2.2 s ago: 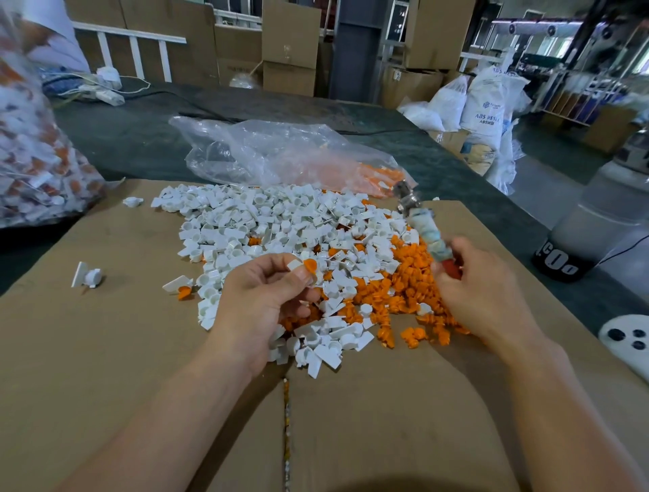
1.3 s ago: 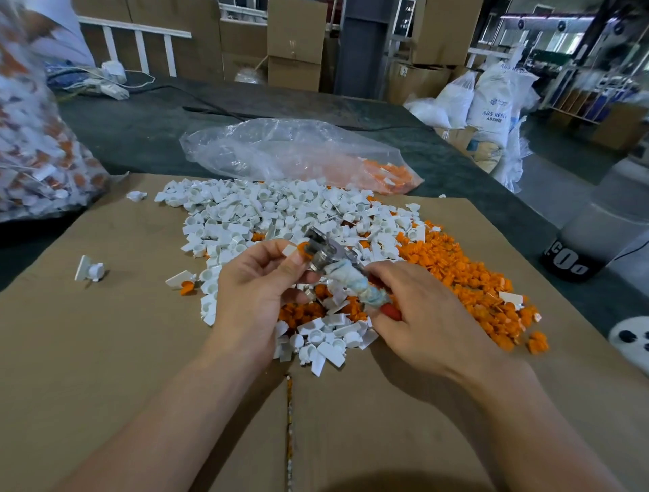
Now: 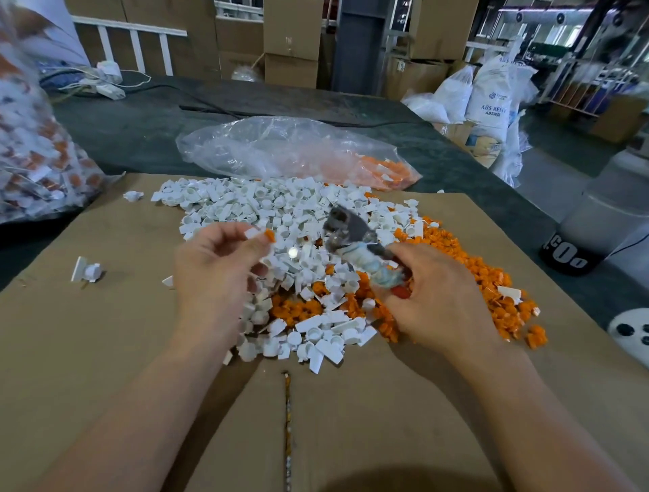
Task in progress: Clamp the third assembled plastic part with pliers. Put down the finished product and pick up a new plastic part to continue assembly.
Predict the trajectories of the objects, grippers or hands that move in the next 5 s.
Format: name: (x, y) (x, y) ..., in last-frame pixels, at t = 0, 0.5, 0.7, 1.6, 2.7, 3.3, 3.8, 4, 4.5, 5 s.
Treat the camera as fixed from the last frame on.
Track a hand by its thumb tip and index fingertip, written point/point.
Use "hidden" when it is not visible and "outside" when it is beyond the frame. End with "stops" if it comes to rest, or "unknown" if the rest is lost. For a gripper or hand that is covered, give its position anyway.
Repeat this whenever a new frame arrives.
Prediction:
pliers with taped jaws: (363, 256) (425, 244) (423, 249) (415, 259) (424, 262) stops
assembled white and orange plastic part: (262, 234) (182, 251) (185, 291) stops
white plastic housing: hidden hidden hidden hidden (311, 272) (317, 272) (317, 277) (317, 280) (326, 277) (326, 279)
orange plastic insert: hidden hidden hidden hidden hidden (353, 268) (333, 279) (328, 282) (336, 277) (335, 279)
left hand: (270, 239)/(262, 232) (169, 259)/(178, 232) (161, 257)/(169, 236) (296, 299)/(302, 277) (317, 275)/(327, 257) (324, 278)/(332, 251) (317, 287)/(328, 271) (324, 290)/(335, 272) (343, 292)/(337, 268) (345, 295)/(336, 274)
right hand: (371, 281)/(372, 255) (410, 269)/(443, 232) (410, 275)/(443, 237) (399, 279)/(431, 250) (338, 293)/(341, 286) (345, 271)/(339, 253) (334, 279)/(328, 274) (331, 280)/(324, 275) (338, 274)/(332, 264) (335, 280)/(329, 272)

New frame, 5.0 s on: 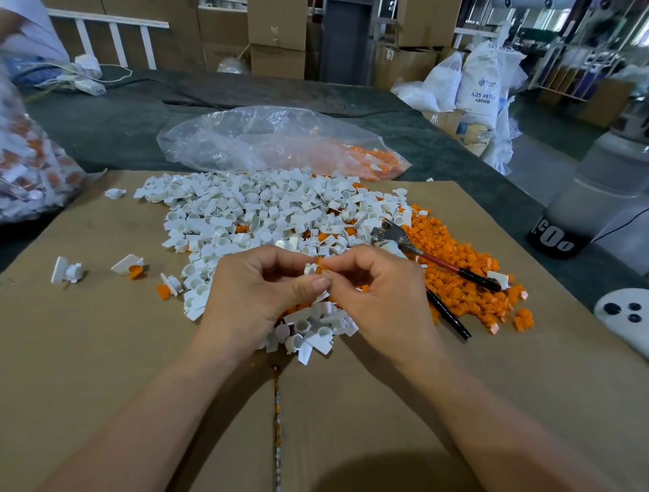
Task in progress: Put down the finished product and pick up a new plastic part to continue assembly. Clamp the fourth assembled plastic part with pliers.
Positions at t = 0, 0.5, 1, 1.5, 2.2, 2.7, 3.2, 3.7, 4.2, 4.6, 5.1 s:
white plastic housing: (310, 270) (311, 281) (308, 271) (306, 272) (305, 273) (303, 275) (303, 273) (304, 272) (306, 275) (304, 275) (297, 266)
orange plastic insert: (320, 270) (322, 273) (320, 277) (319, 279) (316, 281) (316, 282) (314, 281) (317, 281) (319, 283) (317, 284) (310, 271)
left hand: (329, 285)/(321, 264) (318, 267)/(332, 264) (318, 276)/(339, 268) (314, 279)/(332, 265) (314, 288)/(308, 288) (316, 299)/(310, 293) (315, 296)/(308, 290) (318, 292)/(312, 288) (322, 294)/(319, 291) (314, 290)/(316, 295) (311, 278)/(301, 275)
right hand: (321, 271)/(315, 263) (316, 276)/(310, 252) (318, 284)/(317, 254) (314, 289)/(314, 253) (308, 303)/(305, 264) (311, 301)/(301, 274) (314, 295)/(306, 269) (312, 297)/(313, 258) (315, 295)/(311, 252) (313, 296)/(306, 258) (397, 278)/(433, 235)

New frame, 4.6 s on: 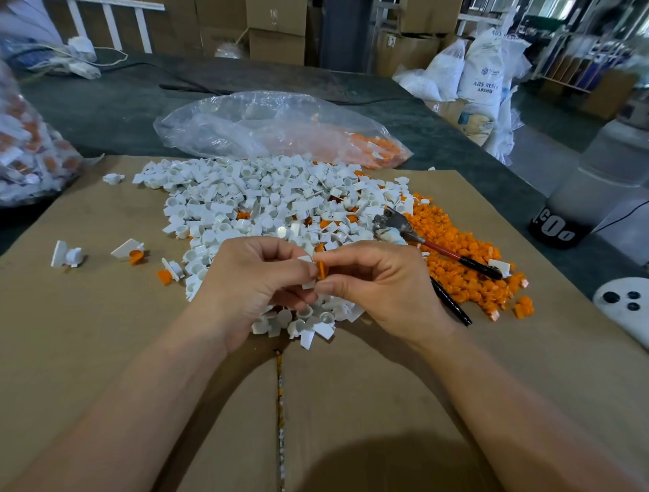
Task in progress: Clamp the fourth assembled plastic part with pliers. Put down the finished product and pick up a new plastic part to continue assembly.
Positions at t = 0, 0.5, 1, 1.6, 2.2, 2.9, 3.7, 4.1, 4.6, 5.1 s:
pliers with taped jaws: (411, 235) (406, 242) (412, 235) (345, 234) (332, 246) (325, 256) (347, 236) (392, 232) (398, 238) (396, 239)
white plastic housing: (307, 260) (299, 251) (299, 248) (276, 224) (270, 223) (267, 229) (261, 219) (172, 197) (163, 209) (153, 221)
orange plastic insert: (320, 269) (313, 256) (312, 251) (291, 221) (283, 221) (278, 228) (273, 213) (184, 191) (170, 210) (157, 230)
left hand: (316, 275)/(319, 279) (314, 263)/(304, 260) (313, 259)/(304, 257) (294, 229)/(289, 230) (286, 228)/(282, 227) (278, 231)/(277, 233) (273, 218)/(276, 223) (187, 198)/(179, 210) (154, 239)/(172, 221) (270, 247)/(270, 228)
right hand: (316, 281)/(309, 243) (399, 265)/(435, 223) (426, 266)/(435, 227) (364, 264)/(354, 212) (351, 282)/(340, 249) (344, 290)/(345, 290) (352, 268)/(358, 244) (385, 259)/(411, 217) (389, 264)/(420, 224) (379, 264)/(416, 229)

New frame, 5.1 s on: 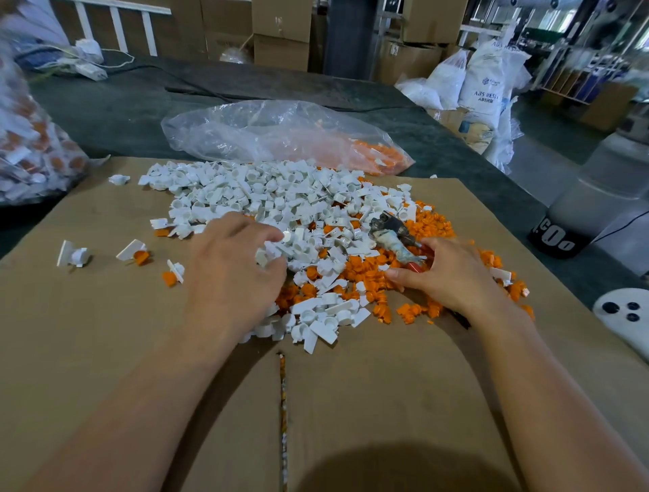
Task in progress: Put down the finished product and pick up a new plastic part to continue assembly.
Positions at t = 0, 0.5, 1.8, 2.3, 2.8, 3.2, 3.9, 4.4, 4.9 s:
pliers with taped jaws: (400, 246) (401, 243) (415, 241) stops
white plastic housing: hidden hidden (320, 261) (315, 242) (320, 251) (321, 258) (319, 257) (319, 253) (313, 256)
orange plastic insert: hidden hidden hidden (353, 250) (334, 256) (330, 265) stops
left hand: (275, 251)/(275, 233) (275, 259)/(282, 245) (318, 272)/(329, 248) (310, 242)/(316, 252) (334, 272)/(333, 252) (341, 283)/(323, 272) (334, 277)/(345, 247) (333, 271)/(331, 247) (328, 272)/(324, 262)
right hand: (382, 270)/(418, 236) (377, 264)/(418, 230) (365, 269)/(357, 272) (353, 245)/(347, 236) (336, 249)/(329, 242) (334, 258)/(328, 256) (336, 264)/(326, 237) (321, 274)/(321, 235) (322, 277)/(316, 229)

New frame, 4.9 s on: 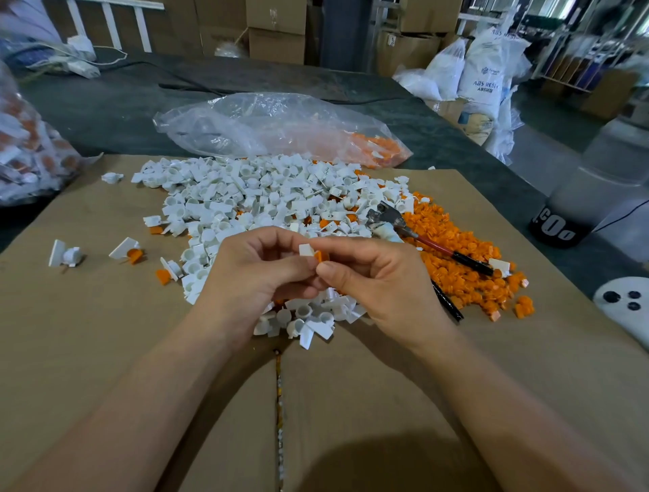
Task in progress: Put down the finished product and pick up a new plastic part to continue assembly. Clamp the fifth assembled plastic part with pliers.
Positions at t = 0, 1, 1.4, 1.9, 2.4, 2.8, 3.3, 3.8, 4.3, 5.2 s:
pliers with taped jaws: (408, 232) (408, 232) (408, 232) (408, 232) (408, 232) (408, 232) (403, 241) (425, 183) (336, 240) (326, 254)
white plastic housing: (306, 251) (302, 254) (306, 255) (306, 257) (307, 257) (305, 256) (300, 251) (289, 240) (265, 222) (264, 226)
orange plastic insert: (320, 257) (319, 260) (323, 263) (323, 266) (324, 266) (322, 265) (316, 256) (307, 242) (284, 221) (277, 224)
left hand: (321, 267)/(318, 256) (318, 273)/(314, 267) (325, 271)/(320, 268) (319, 273)/(320, 274) (324, 276)/(323, 271) (324, 274)/(320, 272) (317, 267)/(311, 264) (307, 247)/(301, 247) (285, 227)/(281, 226) (276, 228)/(276, 227)
right hand: (316, 271)/(309, 223) (318, 275)/(309, 242) (317, 278)/(314, 240) (318, 275)/(314, 236) (321, 273)/(315, 229) (321, 270)/(320, 223) (395, 280)/(429, 230) (428, 219)/(423, 205) (360, 268)/(347, 224) (346, 291)/(347, 284)

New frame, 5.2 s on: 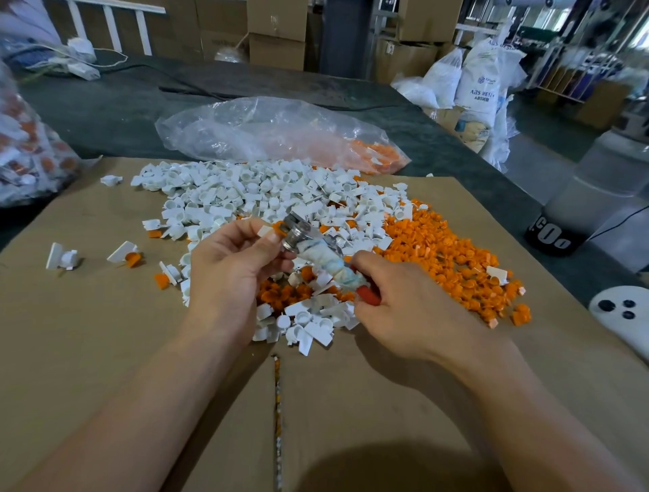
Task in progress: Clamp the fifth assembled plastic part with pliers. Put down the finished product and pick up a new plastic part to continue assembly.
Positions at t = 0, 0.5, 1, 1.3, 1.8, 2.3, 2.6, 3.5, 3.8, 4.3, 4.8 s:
pliers with taped jaws: (327, 260) (321, 261) (371, 234) (397, 230) (404, 243) (401, 246) (403, 246) (416, 242) stops
white plastic housing: (266, 231) (261, 231) (206, 207) (162, 235) (157, 246) (150, 260) stops
orange plastic insert: (278, 229) (275, 230) (215, 219) (204, 228) (184, 245) (163, 262) stops
white plastic housing: hidden hidden hidden hidden hidden hidden hidden (307, 270) (307, 263) (323, 259) (324, 263)
orange plastic insert: hidden hidden hidden hidden hidden hidden hidden (366, 257) (327, 265) (335, 264) (335, 266)
left hand: (277, 233)/(277, 232) (274, 234)/(273, 234) (201, 207)/(211, 178) (145, 242)/(165, 221) (212, 236)/(225, 217) (278, 259)/(276, 255) (284, 256)/(288, 259) (323, 272)/(310, 274) (312, 261)/(308, 262) (327, 280)/(325, 247) (335, 285)/(332, 254)
right hand: (345, 296)/(347, 289) (334, 292)/(346, 290) (369, 263)/(391, 220) (387, 258)/(418, 217) (391, 266)/(421, 229) (381, 267)/(417, 236) (391, 239)/(401, 216) (363, 244)/(369, 249) (320, 266)/(327, 260) (331, 261)/(339, 261) (331, 264)/(339, 266)

